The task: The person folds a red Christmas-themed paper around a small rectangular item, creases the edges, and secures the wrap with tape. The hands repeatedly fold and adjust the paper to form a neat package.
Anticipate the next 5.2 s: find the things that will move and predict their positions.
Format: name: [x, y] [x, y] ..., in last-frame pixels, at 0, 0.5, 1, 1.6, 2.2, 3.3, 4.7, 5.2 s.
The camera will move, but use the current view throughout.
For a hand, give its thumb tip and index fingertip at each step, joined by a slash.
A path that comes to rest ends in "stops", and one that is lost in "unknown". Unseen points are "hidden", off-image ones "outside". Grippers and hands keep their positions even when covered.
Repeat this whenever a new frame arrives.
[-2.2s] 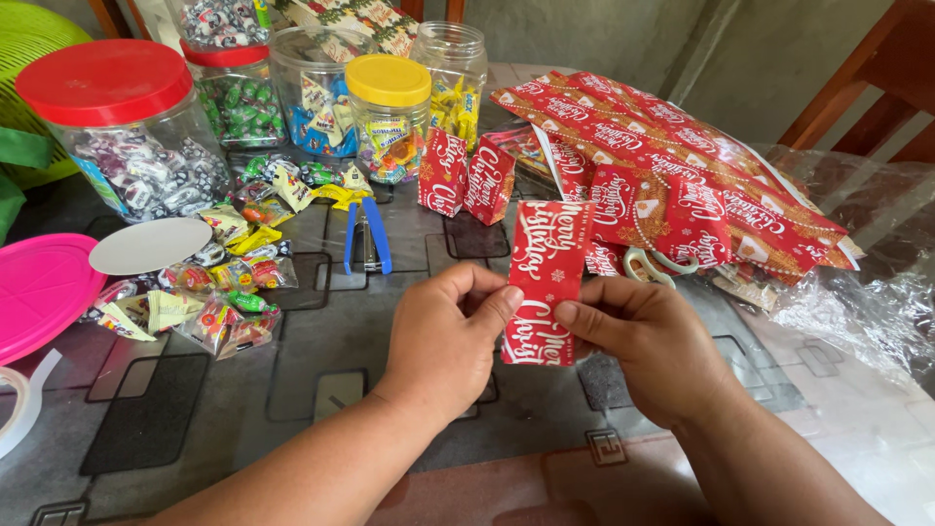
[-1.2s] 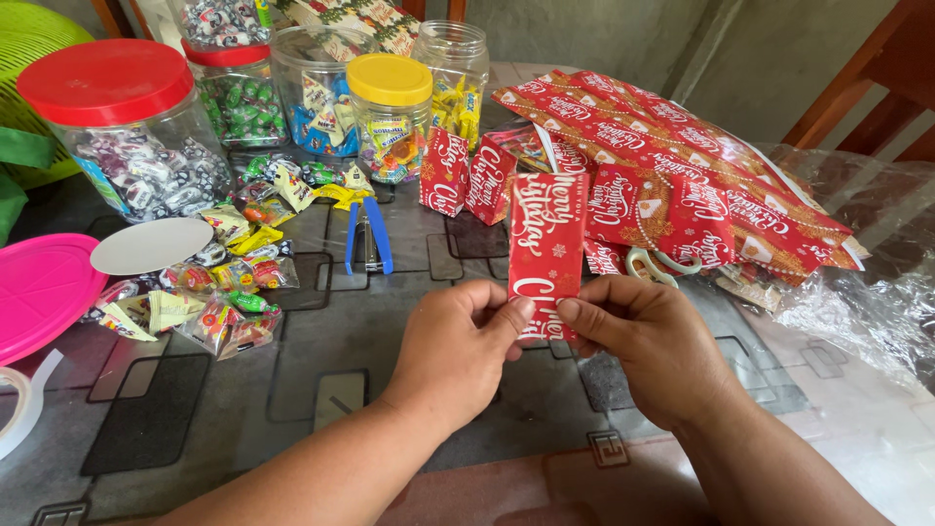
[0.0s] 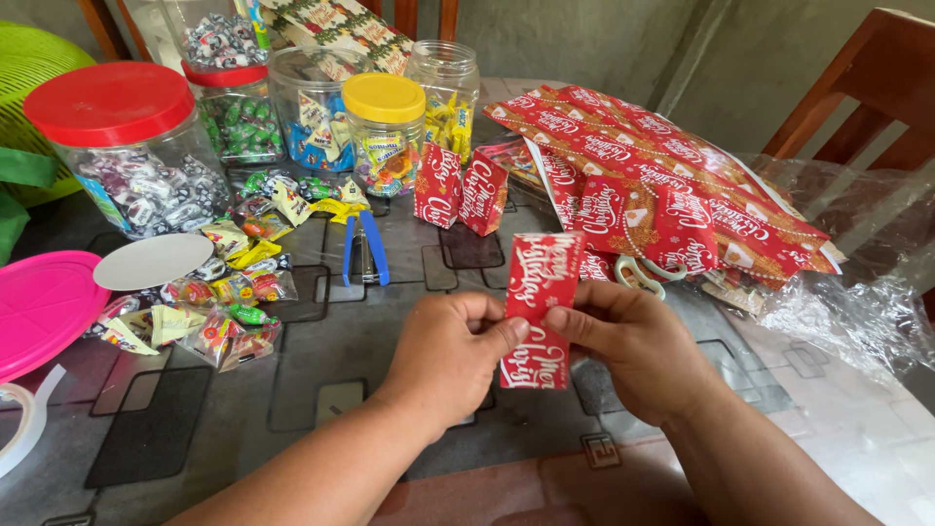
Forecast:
small folded red Christmas paper bag: [541, 311] [552, 297] [531, 319] [537, 357] [536, 385] [532, 268] [537, 353] [529, 310]
left hand: [526, 323]/[525, 329] [542, 327]/[535, 338] [519, 306]/[512, 308] [527, 310]/[518, 315] [519, 300]/[516, 315] [517, 314]/[515, 332] [510, 335]/[521, 319] [482, 286]/[482, 286]
right hand: [561, 315]/[545, 310] [566, 301]/[561, 308] [545, 321]/[540, 324] [560, 312]/[551, 315] [563, 312]/[554, 316] [555, 317]/[539, 320] [549, 344]/[539, 284] [564, 321]/[550, 299]

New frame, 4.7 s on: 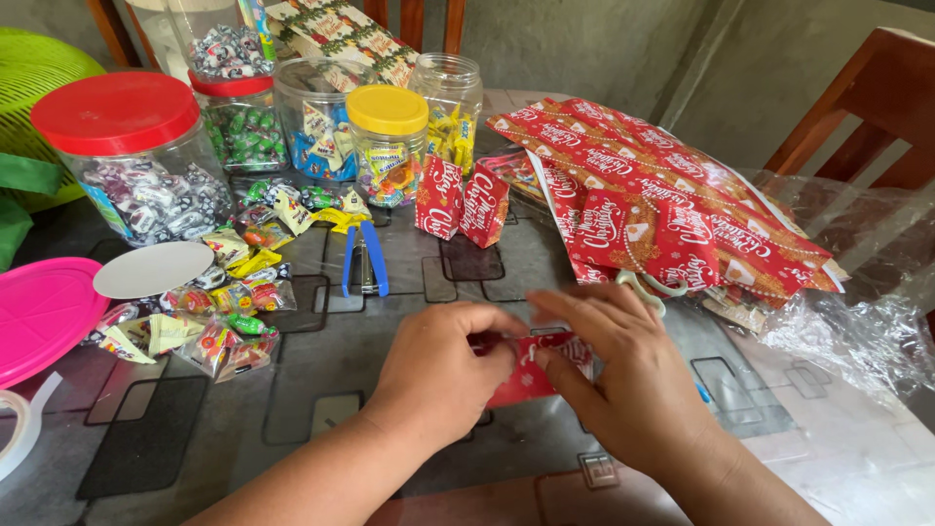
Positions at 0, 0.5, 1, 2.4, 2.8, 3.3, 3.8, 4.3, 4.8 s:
small folded red Christmas paper bag: [538, 368] [531, 324] [567, 394] [546, 356] [499, 313] [494, 350] stops
left hand: [511, 349]/[522, 333] [484, 299]/[484, 299] [529, 317]/[525, 314] [518, 308]/[507, 293] [480, 383]/[489, 368] [471, 407]/[469, 401] [473, 403]/[462, 406] [469, 400]/[464, 391] [467, 401]/[462, 399]
right hand: [550, 359]/[541, 299] [565, 335]/[551, 312] [580, 326]/[572, 319] [551, 298]/[546, 292] [558, 370]/[528, 350] [528, 421]/[525, 404] [530, 411]/[526, 401] [521, 418]/[528, 406] [520, 405]/[526, 401]

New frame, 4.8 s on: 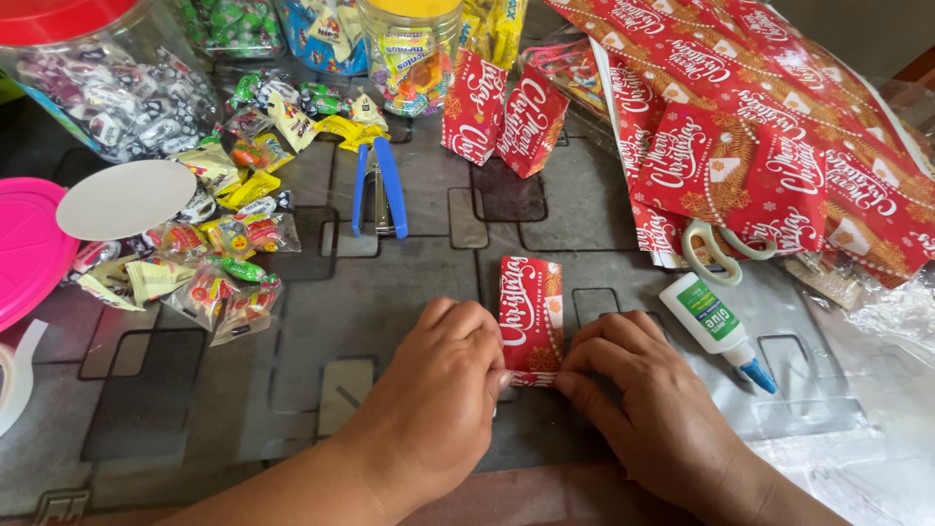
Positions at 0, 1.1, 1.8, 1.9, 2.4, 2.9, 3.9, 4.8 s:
small folded red Christmas paper bag: [532, 321] [532, 327] [530, 333] [529, 332] [531, 335] [534, 338] [532, 317] [495, 399]
left hand: [502, 377]/[497, 375] [508, 382]/[496, 378] [505, 378]/[491, 383] [502, 377]/[488, 383] [500, 379]/[491, 373] [491, 379]/[503, 367] [534, 394]/[533, 379] [496, 321]/[488, 326]
right hand: [562, 384]/[569, 378] [563, 394]/[572, 381] [560, 398]/[572, 384] [552, 396]/[571, 388] [548, 400]/[572, 384] [554, 397]/[583, 374] [564, 423]/[551, 389] [537, 326]/[544, 329]

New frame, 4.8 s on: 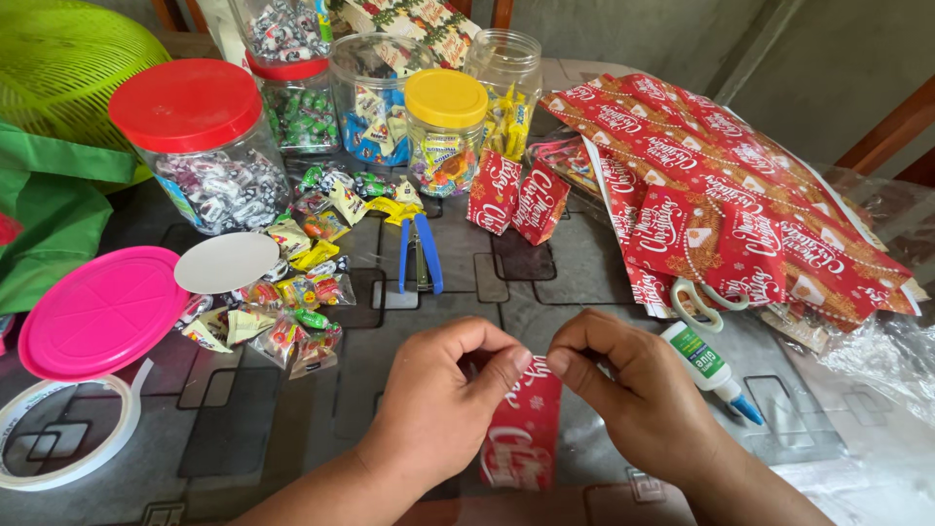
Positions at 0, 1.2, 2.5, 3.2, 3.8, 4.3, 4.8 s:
small folded red Christmas paper bag: [524, 422] [532, 435] [527, 400] [523, 428] [524, 429] [530, 404] [531, 397]
left hand: [524, 356]/[517, 362] [525, 356]/[521, 360] [514, 353]/[514, 355] [505, 356]/[519, 341] [523, 363]/[525, 368] [533, 376]/[530, 368] [531, 378]/[530, 371]
right hand: [556, 362]/[561, 365] [560, 354]/[559, 369] [565, 356]/[549, 346] [574, 359]/[560, 346] [568, 374]/[552, 366] [556, 377]/[546, 366] [559, 383]/[550, 370]

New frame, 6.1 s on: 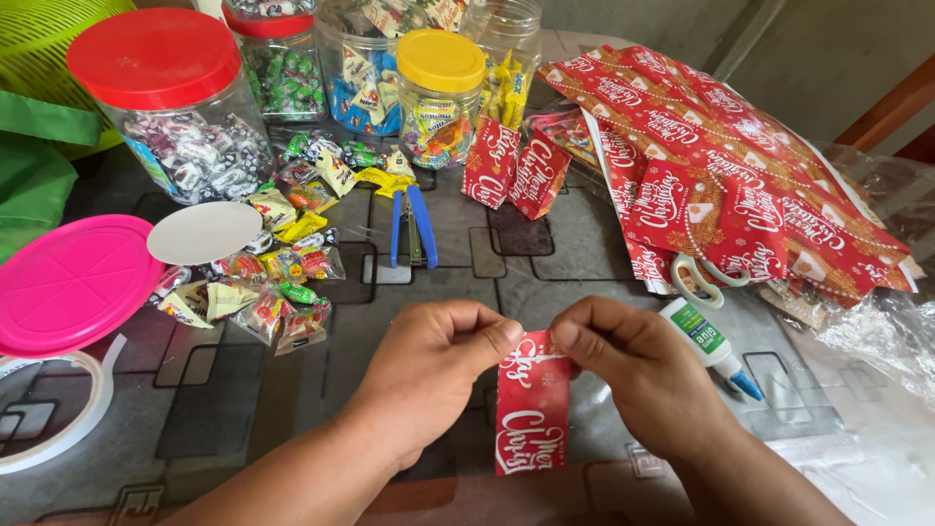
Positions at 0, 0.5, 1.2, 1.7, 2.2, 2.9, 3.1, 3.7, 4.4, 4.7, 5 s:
small folded red Christmas paper bag: [532, 405] [535, 423] [525, 411] [518, 399] [535, 377] [533, 352] [535, 350] [542, 389] [556, 350] [580, 341] [611, 328]
left hand: [518, 328]/[520, 349] [527, 335]/[522, 351] [527, 330]/[524, 328] [513, 308]/[515, 329] [519, 325]/[514, 298] [529, 343]/[526, 318] [529, 339]/[524, 319] [538, 363]/[526, 354] [550, 336]/[525, 306] [566, 331]/[552, 318] [606, 314]/[597, 290]
right hand: [562, 333]/[550, 349] [549, 342]/[542, 360] [554, 333]/[547, 354] [538, 353]/[531, 321] [581, 311]/[584, 297] [553, 351]/[549, 319] [554, 344]/[553, 317] [566, 360]/[568, 358] [608, 308]/[592, 308] [648, 278]/[617, 270] [683, 257]/[651, 252]

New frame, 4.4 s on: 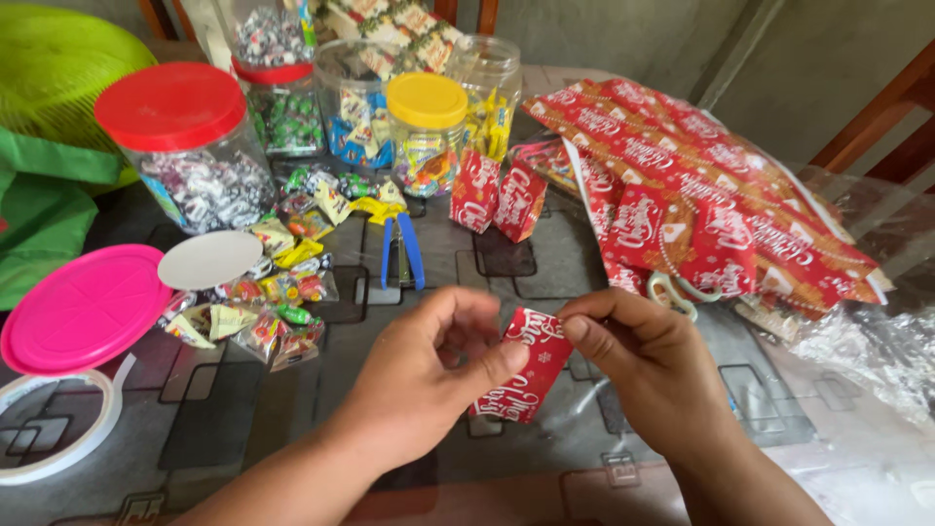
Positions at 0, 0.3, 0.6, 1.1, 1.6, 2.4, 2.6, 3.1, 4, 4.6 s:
small folded red Christmas paper bag: [526, 367] [550, 358] [579, 345] [584, 324] [576, 322] [585, 357] [592, 358] [607, 371] [630, 368] [603, 329]
left hand: [517, 353]/[496, 326] [535, 348]/[523, 337] [573, 332]/[565, 309] [579, 286]/[569, 247] [572, 305]/[563, 258] [582, 305]/[592, 288] [563, 285]/[588, 288] [570, 286]/[588, 304] [570, 279]/[594, 309] [586, 292]/[589, 296]
right hand: [574, 326]/[561, 326] [611, 297]/[585, 290] [644, 276]/[616, 272] [623, 288]/[629, 251] [606, 299]/[606, 267] [612, 303]/[613, 275] [617, 300]/[617, 276] [622, 305]/[605, 284] [627, 334]/[601, 304] [625, 336]/[604, 298]

